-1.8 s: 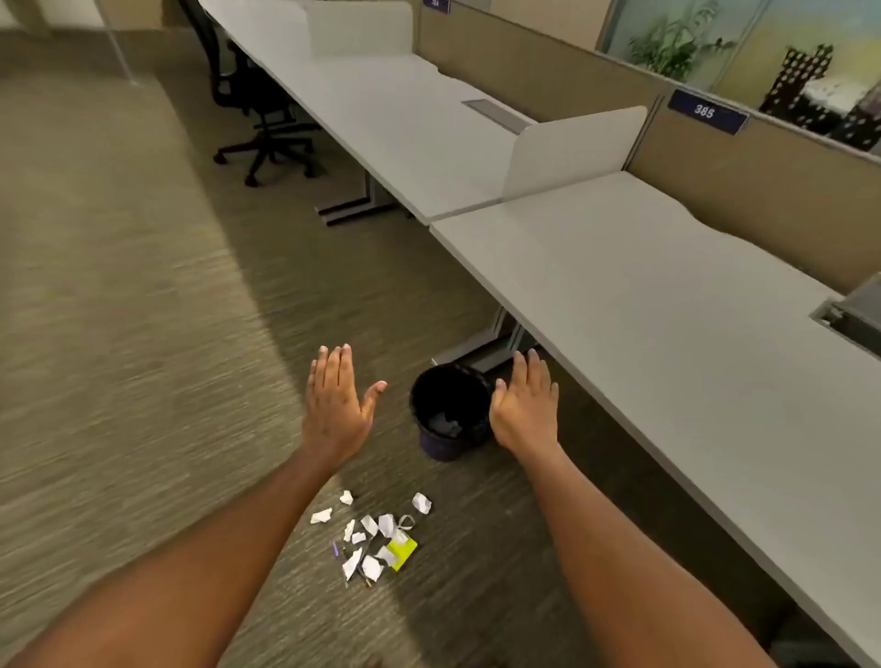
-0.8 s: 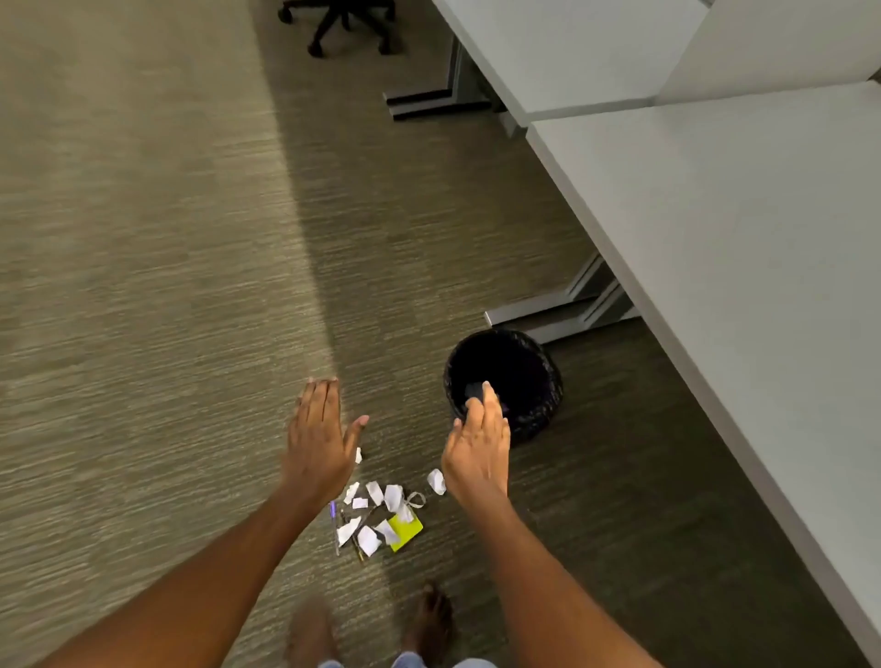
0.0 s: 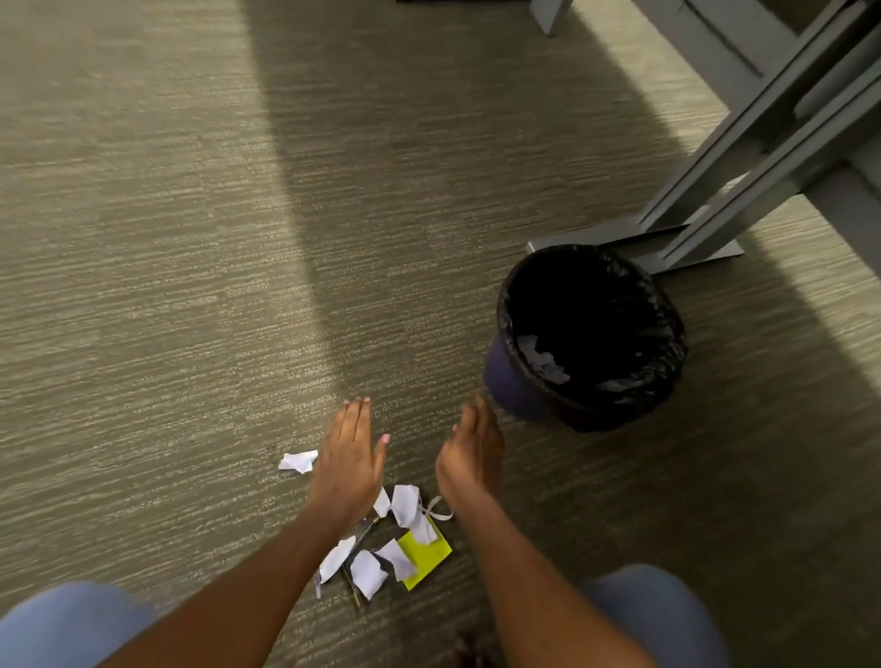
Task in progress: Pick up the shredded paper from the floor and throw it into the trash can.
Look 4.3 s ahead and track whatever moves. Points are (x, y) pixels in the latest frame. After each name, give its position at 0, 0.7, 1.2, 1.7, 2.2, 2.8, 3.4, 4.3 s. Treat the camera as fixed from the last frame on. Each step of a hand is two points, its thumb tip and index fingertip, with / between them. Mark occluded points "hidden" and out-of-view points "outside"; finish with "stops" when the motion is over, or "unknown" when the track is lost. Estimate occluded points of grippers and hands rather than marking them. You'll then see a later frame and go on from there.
bunch of torn white paper scraps: (409, 508) (409, 508) (409, 508) (404, 506) (413, 480) (465, 385) (583, 317) hidden
tapered white paper scrap: (383, 503) (383, 503) (386, 500) (389, 497) (404, 476) (449, 401) (450, 425) (450, 425)
left hand: (385, 434)/(365, 400) (384, 503)/(374, 467) (381, 508)/(378, 482) (374, 504)/(379, 482) (397, 470)/(405, 461) (444, 391)/(446, 393) (561, 329)/(563, 316) (529, 322)/(551, 299)
right hand: (457, 437)/(466, 401) (406, 497)/(435, 468) (401, 512)/(427, 478) (414, 506)/(416, 491) (423, 480)/(422, 479) (465, 394)/(467, 388) (577, 324)/(581, 319) (576, 320)/(591, 309)

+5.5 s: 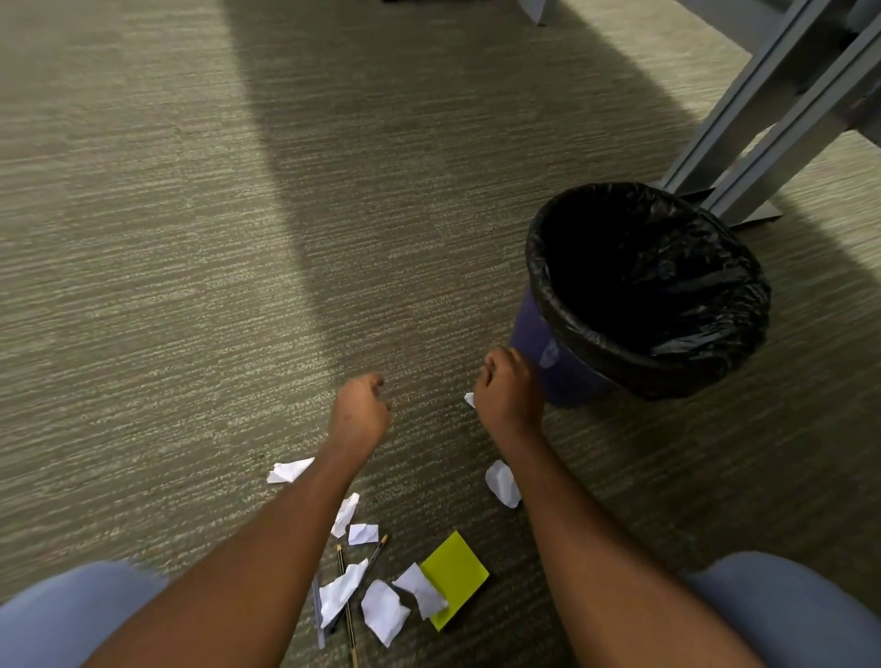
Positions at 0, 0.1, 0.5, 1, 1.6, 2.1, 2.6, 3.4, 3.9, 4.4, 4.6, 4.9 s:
small crumpled white paper scrap: (354, 437) (354, 437) (354, 437) (355, 437) (365, 418) (411, 347) (516, 246) hidden hidden hidden hidden hidden
rounded crumpled white paper scrap: (502, 483) (502, 483) (502, 483) (491, 471) (470, 449) (458, 365) (553, 260) hidden hidden hidden hidden hidden
left hand: (377, 401)/(379, 377) (363, 426)/(371, 404) (352, 449)/(356, 430) (349, 452)/(347, 427) (360, 425)/(362, 419) (420, 345)/(407, 336) (522, 249)/(501, 239) (578, 261)/(573, 238) (525, 264)/(521, 258) (389, 354)/(396, 353) (365, 409)/(363, 396) (323, 485)/(316, 445)
right hand: (491, 367)/(488, 371) (487, 385)/(487, 384) (502, 439)/(487, 405) (492, 476)/(510, 448) (467, 464)/(475, 448) (455, 379)/(463, 364) (535, 266)/(555, 259) (608, 272)/(640, 261) (540, 280)/(546, 269) (455, 394)/(442, 383) (427, 433)/(415, 419) (372, 511)/(372, 479)

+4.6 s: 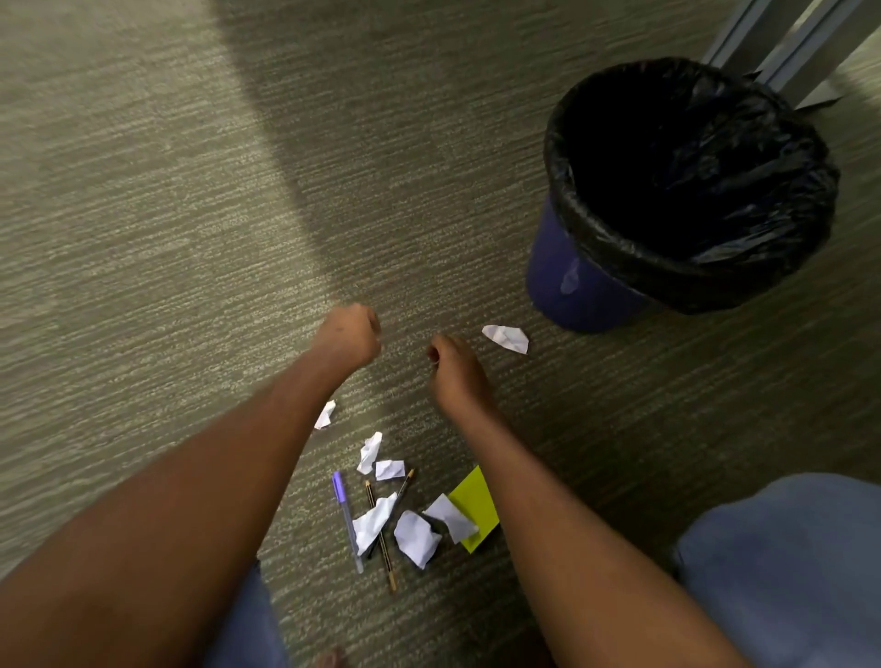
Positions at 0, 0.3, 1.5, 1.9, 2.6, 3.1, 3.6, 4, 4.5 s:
twisted white paper scrap: (325, 415) (328, 412) (335, 403) (358, 373) (483, 202) (598, 148) hidden hidden hidden
pair of small white paper scraps: (379, 461) (379, 461) (371, 459) (383, 408) (516, 213) (653, 167) hidden hidden hidden
left hand: (378, 346)/(375, 333) (345, 425)/(333, 387) (326, 411)/(321, 404) (345, 381)/(344, 376) (487, 210)/(473, 207) (591, 175)/(578, 161) (592, 194)/(600, 178) (530, 177)/(531, 178) (426, 312)/(427, 302)
right hand: (445, 366)/(432, 352) (396, 446)/(393, 416) (385, 459)/(372, 438) (400, 417)/(385, 402) (514, 226)/(516, 207) (645, 180)/(654, 163) (673, 193)/(679, 166) (579, 215)/(573, 205) (503, 307)/(496, 301)

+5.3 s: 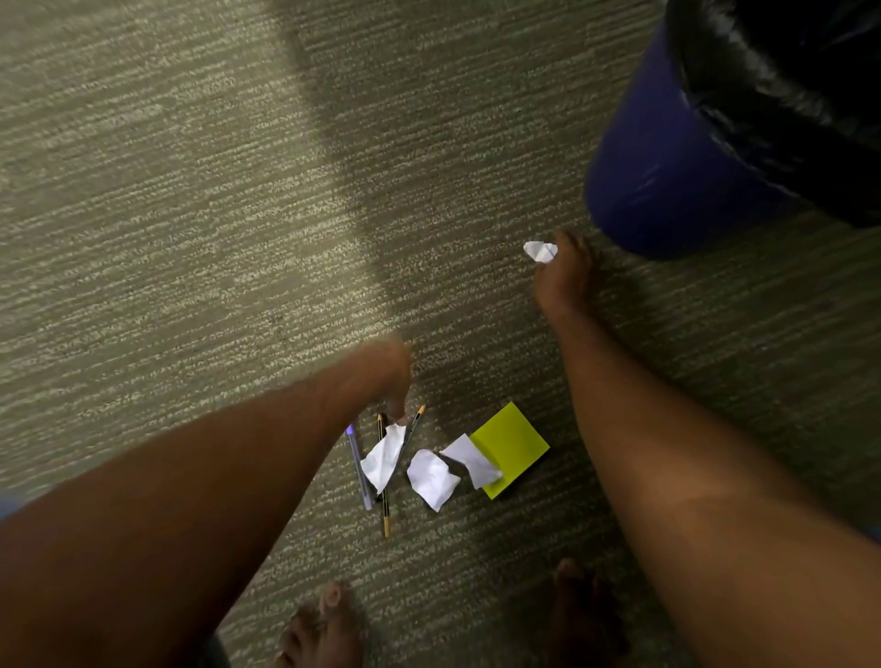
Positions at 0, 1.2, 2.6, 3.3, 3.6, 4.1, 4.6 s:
tapered white paper scrap: (541, 251) (497, 353) (471, 444) (498, 426) (501, 423) (504, 419) (505, 414)
long white paper scrap: (383, 457) (379, 465) (372, 448) (406, 463) (400, 467) (406, 479) (408, 466)
angular white paper scrap: (472, 460) (472, 460) (457, 470) (477, 444) (478, 441) (481, 437) (480, 432)
left hand: (413, 416)/(391, 394) (390, 454)/(369, 426) (378, 442)/(370, 431) (410, 469)/(423, 434) (410, 476)/(425, 441) (440, 483)/(429, 452) (440, 461)/(440, 436)
right hand: (549, 254)/(545, 250) (496, 364)/(496, 348) (446, 439)/(468, 446) (474, 415)/(491, 431) (479, 411)/(495, 428) (482, 407)/(496, 423) (483, 403)/(497, 420)

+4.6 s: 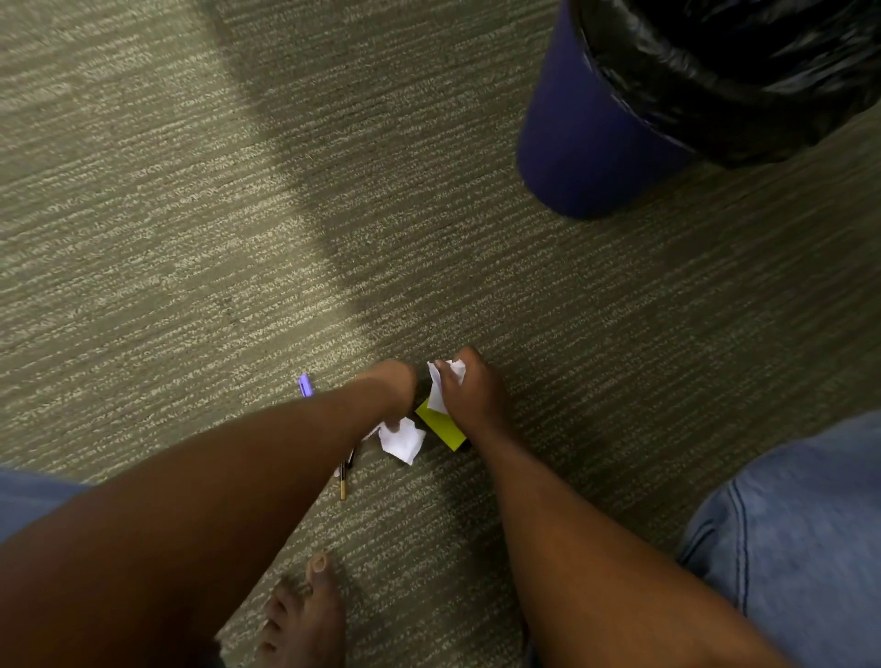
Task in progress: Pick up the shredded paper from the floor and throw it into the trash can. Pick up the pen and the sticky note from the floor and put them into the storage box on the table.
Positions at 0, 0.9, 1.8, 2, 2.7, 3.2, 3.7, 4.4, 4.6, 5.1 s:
tapered white paper scrap: (457, 369) (507, 177) outside outside hidden hidden hidden hidden hidden hidden
long white paper scrap: (372, 431) (424, 195) outside outside hidden hidden hidden hidden hidden hidden
wide creased white paper scrap: (402, 441) (429, 240) outside outside hidden hidden hidden hidden hidden hidden
angular white paper scrap: (436, 388) (469, 188) outside outside hidden hidden hidden hidden hidden hidden
bunch of pens: (343, 461) (343, 461) (343, 461) (343, 461) (343, 461) (343, 461) (343, 461) (343, 461) (343, 461) (346, 420)
yellow sticky note pad: (442, 424) (442, 424) (442, 424) (442, 424) (442, 424) (442, 424) (442, 424) (442, 424) (442, 424) (440, 405)
left hand: (402, 422)/(400, 400) (429, 213)/(406, 222) outside outside outside outside (461, 144)/(452, 131) (400, 338)/(381, 341) (400, 378)/(341, 364) (371, 426)/(311, 382)
right hand: (437, 362)/(451, 377) (491, 147)/(501, 169) outside outside outside outside (507, 137)/(515, 144) (459, 320)/(468, 312) (466, 365)/(488, 345) (470, 382)/(492, 364)

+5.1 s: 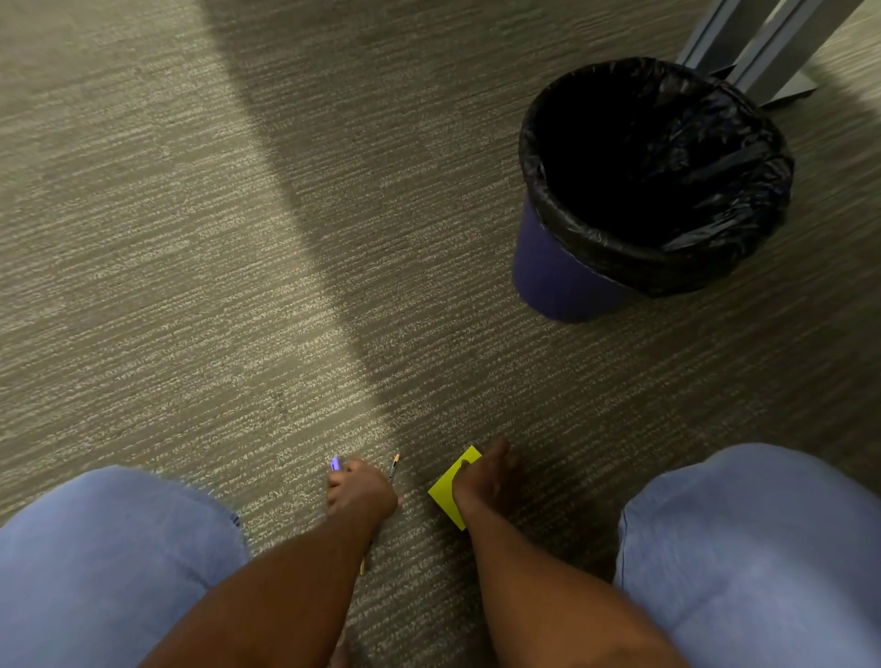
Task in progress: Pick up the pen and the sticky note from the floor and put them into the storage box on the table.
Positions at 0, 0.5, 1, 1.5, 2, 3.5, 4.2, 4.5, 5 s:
bunch of pens: (365, 496) (370, 495) (377, 497) (381, 498) (406, 480) (495, 249) hidden hidden hidden
yellow sticky note pad: (453, 486) (457, 486) (456, 487) (449, 480) (451, 443) (564, 271) hidden hidden hidden
left hand: (389, 505)/(341, 463) (384, 500)/(349, 471) (373, 487)/(367, 475) (384, 484)/(379, 480) (407, 466)/(403, 470) (483, 290)/(498, 285) outside unknown
right hand: (477, 465)/(497, 448) (461, 472)/(501, 461) (455, 473)/(497, 473) (458, 468)/(471, 465) (453, 422)/(468, 419) (576, 222)/(601, 235) unknown

